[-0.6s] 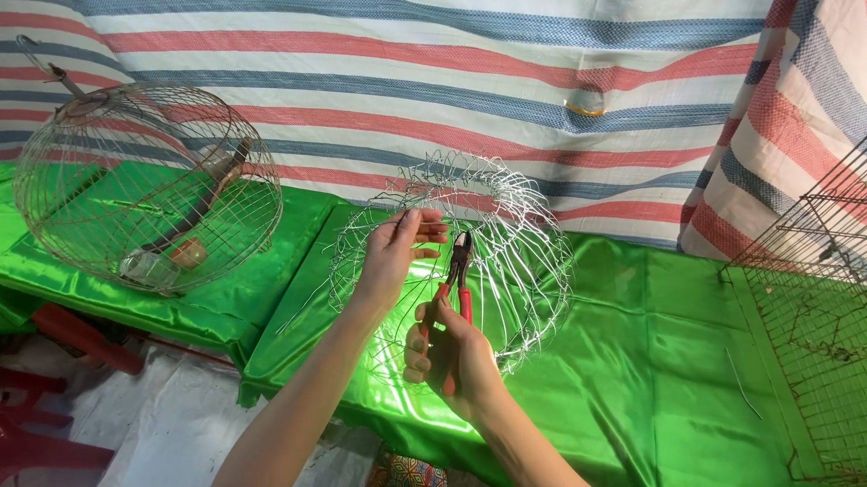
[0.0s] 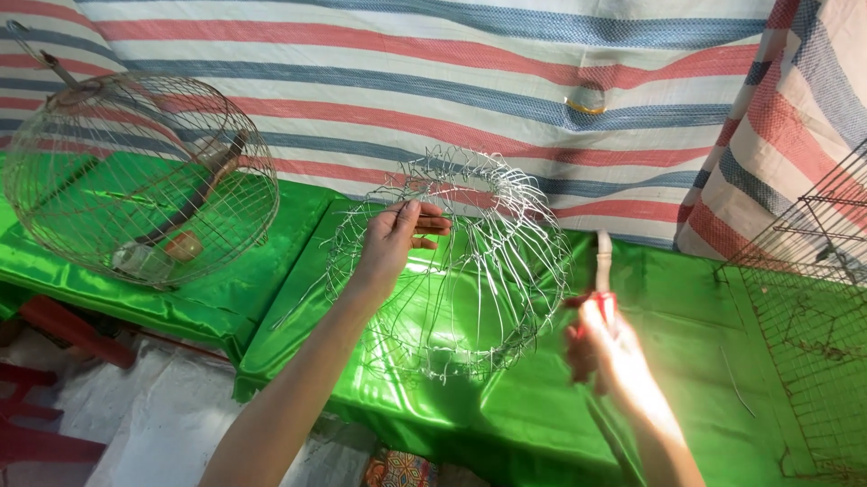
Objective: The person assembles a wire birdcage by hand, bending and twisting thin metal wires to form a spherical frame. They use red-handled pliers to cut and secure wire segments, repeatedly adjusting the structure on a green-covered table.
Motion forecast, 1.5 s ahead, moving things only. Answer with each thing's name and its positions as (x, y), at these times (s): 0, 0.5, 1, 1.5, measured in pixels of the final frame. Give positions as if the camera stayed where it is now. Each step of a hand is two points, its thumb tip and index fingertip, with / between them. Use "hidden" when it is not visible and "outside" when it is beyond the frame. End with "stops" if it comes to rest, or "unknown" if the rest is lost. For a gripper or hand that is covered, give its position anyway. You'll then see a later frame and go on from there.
red-handled pliers: (601, 291) (610, 326) (596, 340) hidden
right hand: (581, 304)/(557, 328) (594, 336)/(628, 332) (593, 321)/(611, 309) (465, 233)/(469, 220)

